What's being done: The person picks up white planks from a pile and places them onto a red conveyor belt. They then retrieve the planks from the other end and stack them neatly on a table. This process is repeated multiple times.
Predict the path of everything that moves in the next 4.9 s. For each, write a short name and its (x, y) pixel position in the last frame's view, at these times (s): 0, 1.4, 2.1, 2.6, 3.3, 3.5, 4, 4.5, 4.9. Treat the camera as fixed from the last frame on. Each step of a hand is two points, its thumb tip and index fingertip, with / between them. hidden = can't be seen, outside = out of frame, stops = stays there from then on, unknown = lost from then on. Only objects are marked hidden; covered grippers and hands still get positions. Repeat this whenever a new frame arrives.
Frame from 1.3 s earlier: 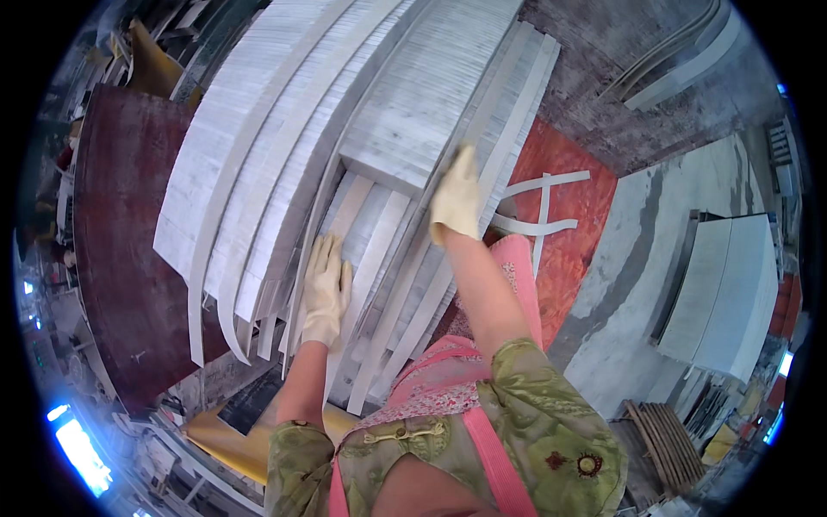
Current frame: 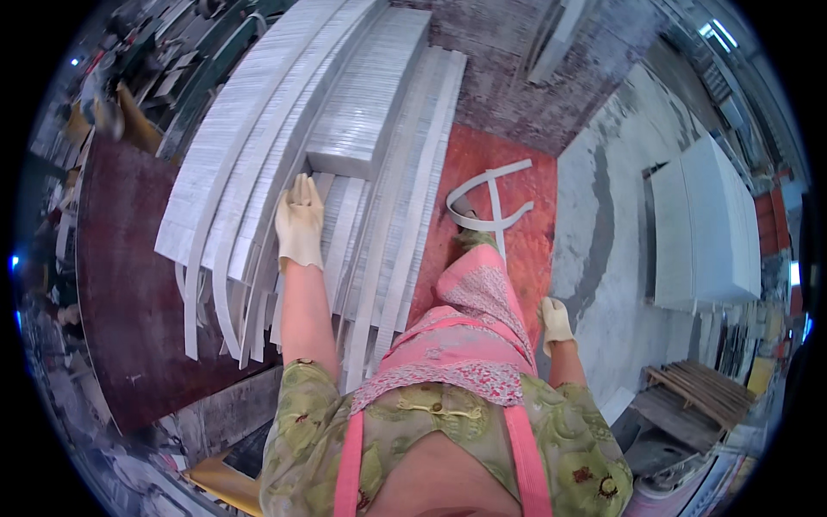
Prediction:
left hand: (285, 191)/(298, 178) (474, 381)/(482, 389) (476, 459)/(481, 450) outside outside outside outside outside outside
right hand: (542, 300)/(537, 301) (541, 347)/(536, 353) (521, 378)/(519, 376) (453, 447)/(452, 447) (380, 471)/(387, 472) (341, 465)/(349, 461) (253, 440)/(264, 441) (225, 485)/(232, 480) outside

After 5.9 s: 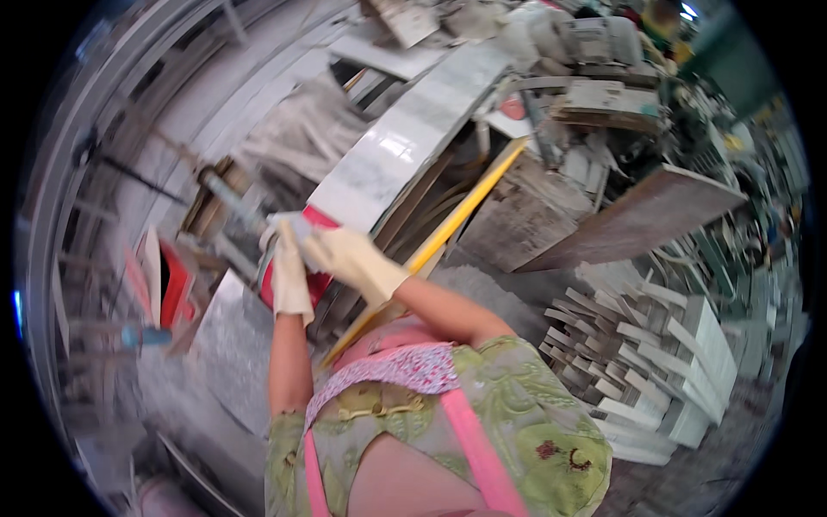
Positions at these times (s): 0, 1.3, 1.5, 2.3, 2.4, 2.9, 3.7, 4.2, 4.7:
stack of small white marble tiles: (296, 234) (343, 177) (345, 179) (368, 151) (369, 150) (371, 129) (376, 132) (379, 134) (377, 121)
left hand: (287, 225)/(294, 223) (344, 163)/(335, 174) (364, 158)/(316, 164) (379, 136)/(338, 150) (383, 132)/(341, 148) (391, 114)/(348, 116) (409, 117)/(387, 126) (390, 112)/(339, 118) (394, 111)/(336, 114)
right hand: (308, 246)/(320, 243) (363, 158)/(368, 166) (380, 167)/(390, 139) (395, 140)/(402, 125) (405, 148)/(411, 117) (400, 122)/(400, 133) (408, 147)/(406, 134) (441, 93)/(451, 82) (407, 119)/(403, 130)

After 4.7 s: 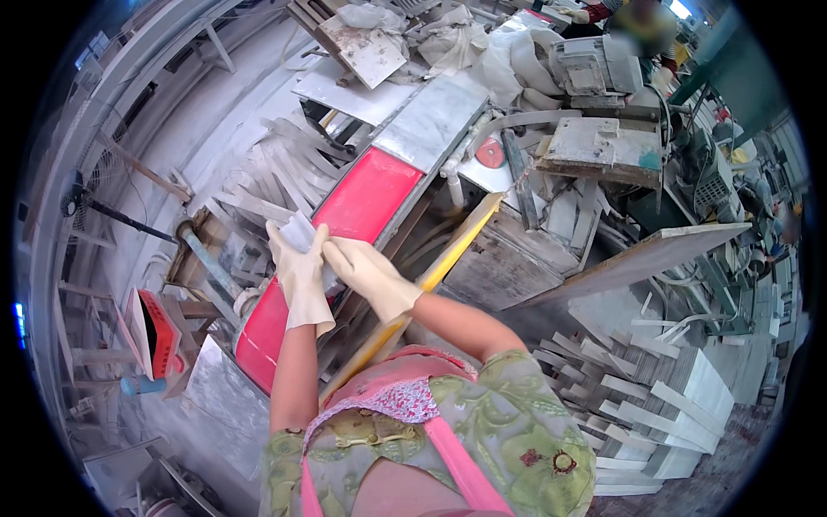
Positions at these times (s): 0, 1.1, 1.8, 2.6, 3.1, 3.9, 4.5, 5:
stack of small white marble tiles: (305, 242) (308, 262) (286, 292) (299, 307) (282, 318) (292, 302) (307, 285) (328, 322)
left hand: (322, 228)/(268, 227) (323, 254)/(268, 248) (289, 313)/(261, 262) (299, 330)/(303, 269) (235, 331)/(230, 316) (304, 338)/(263, 270) (308, 320)/(286, 258) (323, 338)/(307, 282)
right hand: (334, 243)/(335, 247) (328, 292)/(338, 264) (271, 355)/(292, 312) (271, 367)/(265, 342) (307, 275)/(301, 264) (301, 282)/(300, 257) (310, 267)/(307, 242) (382, 356)/(392, 323)

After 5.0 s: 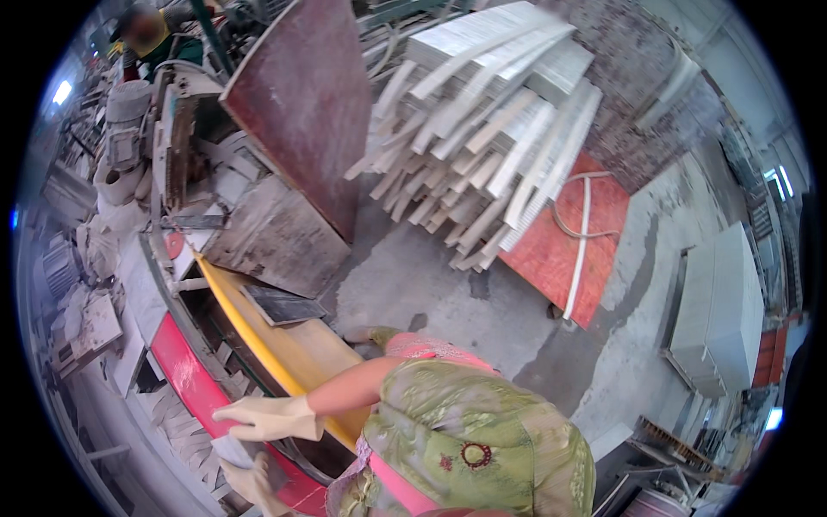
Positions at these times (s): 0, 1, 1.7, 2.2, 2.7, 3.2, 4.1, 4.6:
stack of small white marble tiles: (240, 454) (387, 253) (524, 92) (519, 93) (526, 91) stops
left hand: (264, 459)/(220, 455) (510, 212)/(475, 167) (577, 66)/(591, 63) (564, 66)/(578, 57) (579, 72)/(583, 55) (572, 82)/(569, 86) (610, 141)/(609, 143) (580, 168)/(575, 181)
right hand: (238, 433)/(220, 414) (573, 226)/(566, 232) (607, 207)/(606, 207) (595, 182)/(592, 186) (610, 93)/(605, 93) (583, 57)/(579, 66) (585, 246)/(580, 251) (591, 247)/(588, 255)

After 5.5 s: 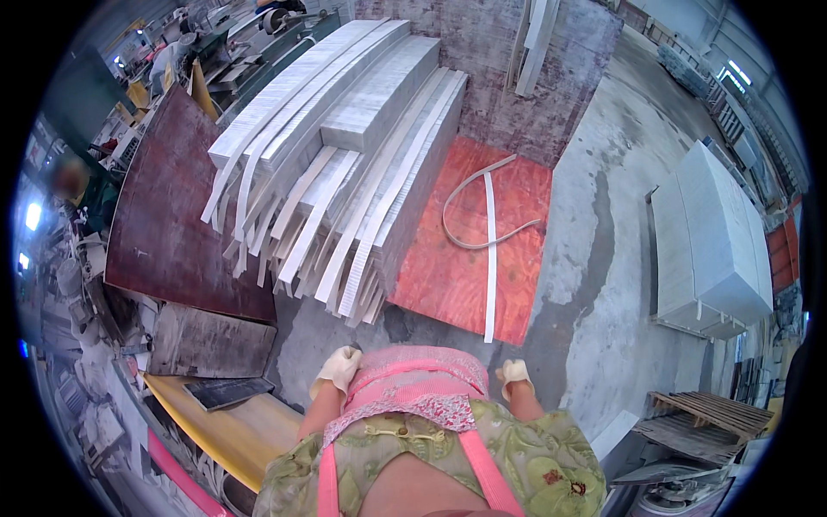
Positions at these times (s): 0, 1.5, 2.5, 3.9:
left hand: (359, 353)/(359, 361) (316, 359)/(319, 366) (321, 357)/(323, 363) (328, 350)/(330, 355)
right hand: (505, 362)/(503, 361) (460, 350)/(457, 351) (456, 345)/(453, 346) (458, 337)/(456, 339)

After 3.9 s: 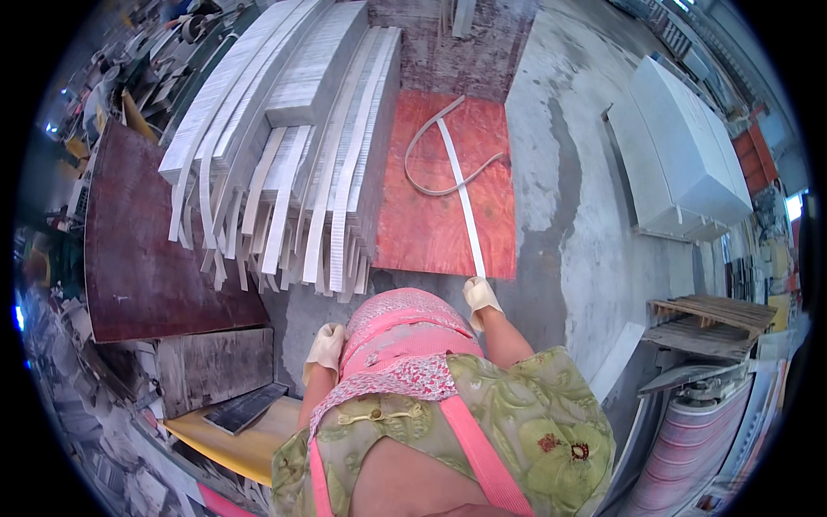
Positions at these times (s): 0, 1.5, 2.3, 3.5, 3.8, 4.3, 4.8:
right hand: (466, 283)/(463, 285) (468, 282)/(467, 282) (473, 286)/(469, 290) (472, 287)/(472, 296) (469, 285)/(466, 294) (475, 285)/(472, 292) (488, 285)/(487, 291)

